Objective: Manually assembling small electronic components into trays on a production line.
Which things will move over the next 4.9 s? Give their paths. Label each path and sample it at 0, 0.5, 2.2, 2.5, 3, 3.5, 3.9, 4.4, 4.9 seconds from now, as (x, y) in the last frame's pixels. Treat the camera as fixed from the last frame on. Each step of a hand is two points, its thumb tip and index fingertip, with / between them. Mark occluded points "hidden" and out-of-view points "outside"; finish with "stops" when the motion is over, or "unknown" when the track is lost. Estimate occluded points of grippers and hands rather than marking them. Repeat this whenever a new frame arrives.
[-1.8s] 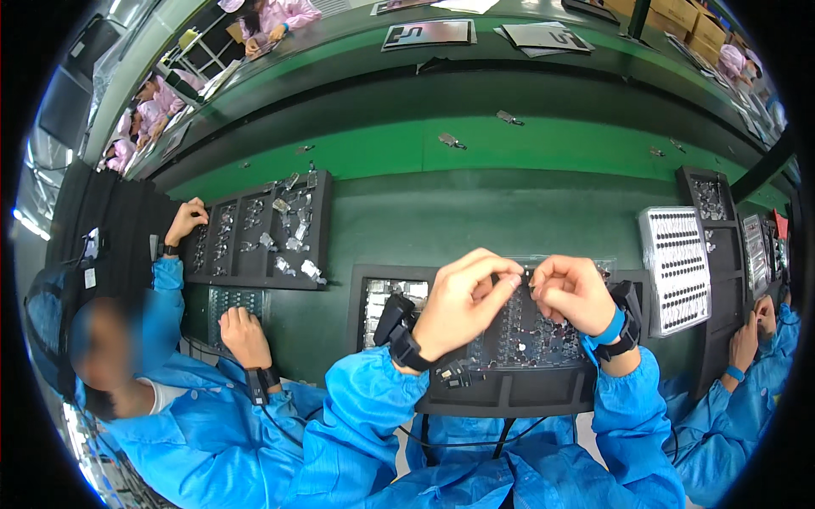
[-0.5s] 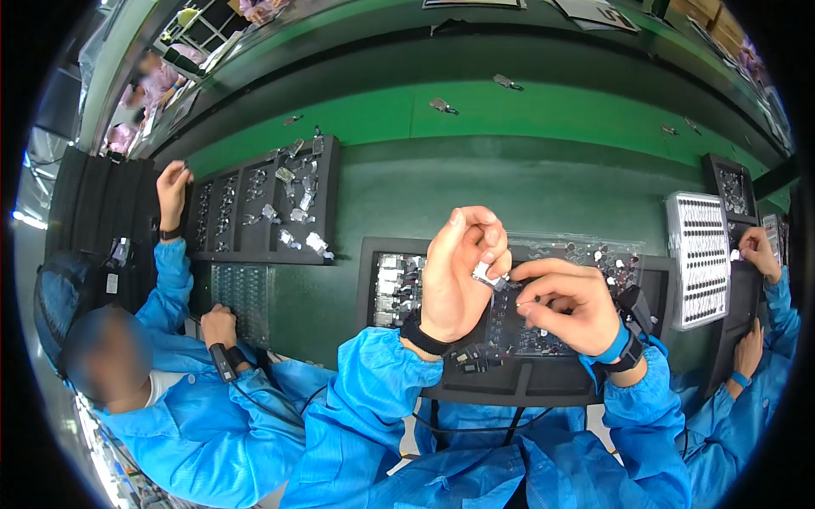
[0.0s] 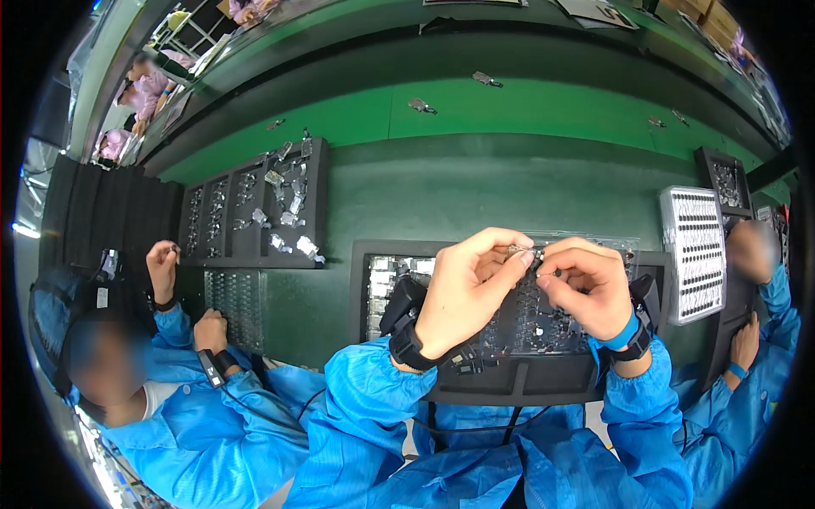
small silver module with black flex connector: (522, 252) (523, 255) (533, 266) (532, 266) (531, 266) (531, 264) (439, 209) (451, 264) (438, 261)
left hand: (527, 259)/(529, 239) (528, 266)/(528, 246) (535, 272)/(539, 258) (533, 269)/(538, 255) (532, 269)/(535, 259) (533, 271)/(536, 259) (446, 214)/(450, 191) (444, 275)/(454, 257) (444, 274)/(441, 247)
right hand: (544, 282)/(542, 272) (558, 269)/(558, 261) (557, 276)/(559, 271) (556, 275)/(558, 269) (554, 272)/(555, 265) (556, 270)/(553, 262) (561, 250)/(557, 221) (585, 240)/(579, 219) (670, 313)/(675, 296)

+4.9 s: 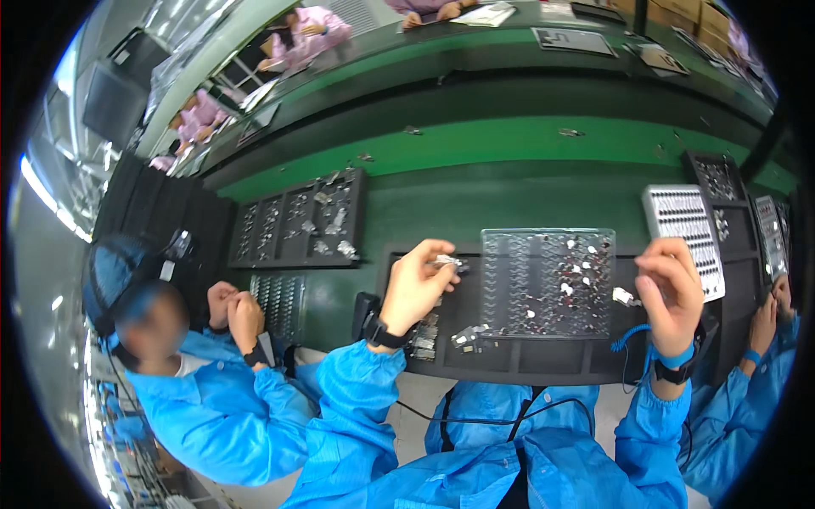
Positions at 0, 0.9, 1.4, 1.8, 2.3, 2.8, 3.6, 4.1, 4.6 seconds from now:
small silver module with black flex connector: (448, 263) (478, 273) (467, 273) stops
clear plastic tray full of coin motors: (685, 235) (685, 235) (690, 241) (687, 239) (543, 193) (345, 283) (331, 328) (323, 319) (310, 314)
left hand: (451, 269)/(449, 249) (485, 278)/(484, 267) (681, 272)/(668, 262) (676, 252)/(667, 233) (520, 235)/(511, 205) (333, 323)/(326, 306) (324, 360)/(328, 352) (313, 353)/(303, 345) (301, 347)/(300, 343)
right hand: (640, 281)/(639, 263) (670, 312)/(677, 309) (691, 308)/(698, 303) (683, 321)/(695, 311) (674, 327)/(676, 320) (667, 324)/(668, 317) stops

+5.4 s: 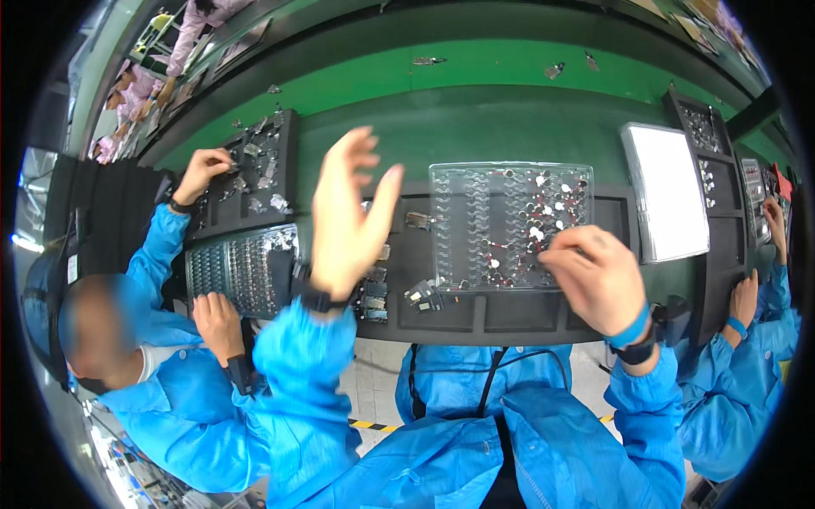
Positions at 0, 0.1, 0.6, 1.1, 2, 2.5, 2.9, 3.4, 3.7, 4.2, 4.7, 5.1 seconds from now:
small silver module with black flex connector: (427, 60) (427, 60) (421, 65) (419, 52) (464, 140) (461, 171) (466, 172) (478, 159) (480, 162) (479, 162) (481, 162) (488, 172)
tiny coin motor with wires: hidden hidden hidden (592, 181) (506, 161) (495, 175) (497, 173) (530, 171) stops
left hand: (396, 172)/(367, 133) (405, 123)/(383, 94) (407, 79)/(410, 49) (413, 58)/(419, 43) (475, 160)/(479, 145) (483, 172)/(481, 166) (484, 175)/(486, 176) (478, 170)/(479, 149) (480, 170)/(488, 157) (485, 171)/(490, 154) (487, 171)/(489, 153) (487, 182)/(493, 168)
right hand: (561, 270)/(552, 258) (526, 267)/(526, 259) (498, 269)/(502, 263) (604, 179)/(603, 176) (513, 158)/(516, 131) (499, 178)/(504, 142) (500, 181)/(501, 169) (514, 174)/(516, 169) (509, 167)/(514, 163) (509, 166)/(513, 162) (509, 167)/(511, 163) (514, 175)/(515, 168)

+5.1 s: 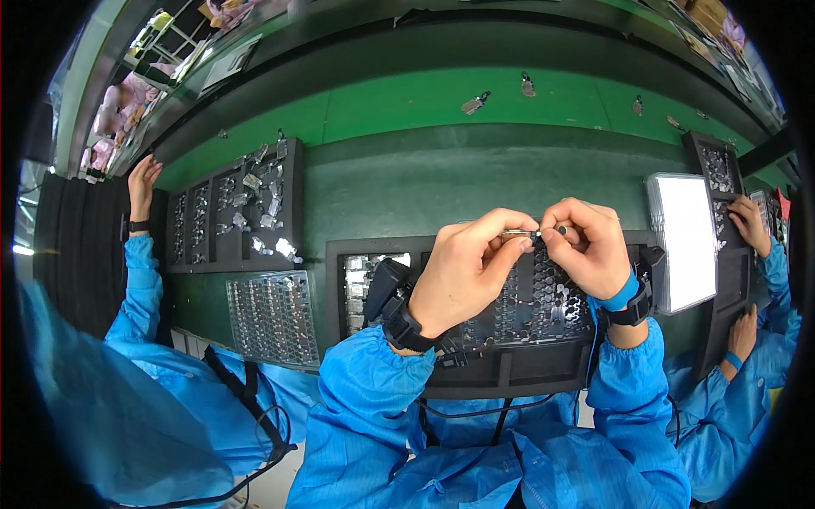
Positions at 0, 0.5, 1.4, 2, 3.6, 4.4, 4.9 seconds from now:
small silver module with black flex connector: (522, 234) (517, 234) (356, 303) (390, 313) (412, 301) stops
left hand: (517, 241)/(524, 226) (514, 242)/(519, 225) (356, 297)/(342, 264) (382, 308)/(357, 271) (400, 300)/(392, 298) (392, 291)/(381, 281) (435, 285)/(439, 269)
right hand: (545, 235)/(547, 228) (539, 231)/(538, 230) (537, 210)/(536, 195) (529, 213)/(529, 201) (523, 221)/(523, 213) (523, 223)/(524, 216) (530, 218)/(531, 211)

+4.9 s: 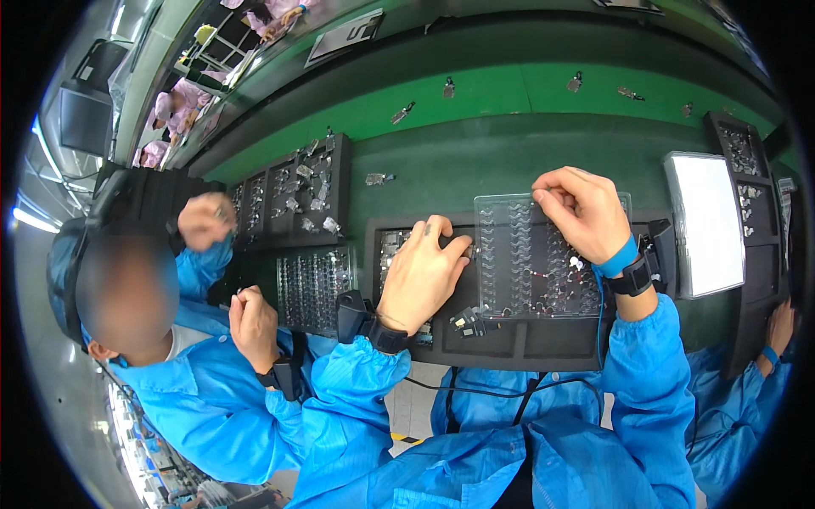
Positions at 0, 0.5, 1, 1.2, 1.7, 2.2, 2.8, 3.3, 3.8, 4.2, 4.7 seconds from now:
small silver module with black flex connector: (448, 88) (448, 88) (448, 88) (448, 88) (448, 88) (448, 88) (448, 88) (448, 88) (395, 98) (425, 99) (518, 233)
tiny coin motor with wires: hidden hidden hidden hidden hidden hidden hidden hidden (533, 263) (553, 205) (565, 198)
left hand: (461, 260)/(464, 245) (450, 253)/(451, 245) (453, 259)/(461, 244) (457, 254)/(463, 238) (452, 249)/(461, 240) (469, 248)/(469, 236) (462, 253)/(458, 242) (423, 128)/(416, 126) (396, 111)/(395, 109) (447, 110)/(448, 100) (521, 230)/(548, 227)
right hand: (541, 195)/(544, 189) (543, 195)/(544, 190) (544, 210)/(546, 203) (546, 252)/(541, 246) (541, 266)/(529, 252) (544, 271)/(528, 262) (538, 272)/(528, 269) (540, 272)/(532, 273) (542, 270)/(535, 262) (560, 214)/(557, 202) (563, 208)/(568, 188)

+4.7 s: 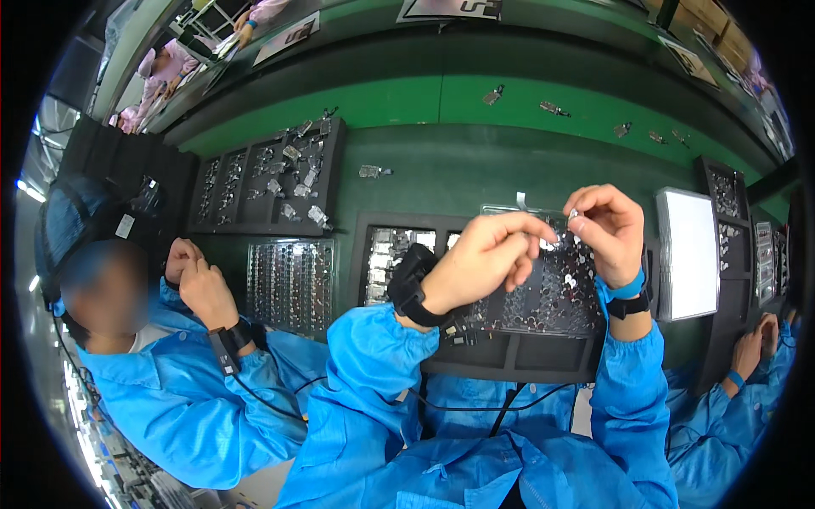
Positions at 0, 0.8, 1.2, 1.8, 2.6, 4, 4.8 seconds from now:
small silver module with black flex connector: (545, 243) (516, 227) (529, 237) (529, 228) stops
tiny coin motor with wires: (573, 215) (542, 228) (552, 241) (567, 239) (564, 236) (558, 230) (559, 232)
left hand: (527, 241)/(552, 240) (535, 245)/(534, 238) (522, 242)/(534, 240) (525, 239)/(528, 230) stops
right hand: (570, 224)/(578, 206) (552, 237)/(552, 222) (555, 242)/(558, 234) (556, 240)/(561, 232) (551, 238)/(557, 233) stops

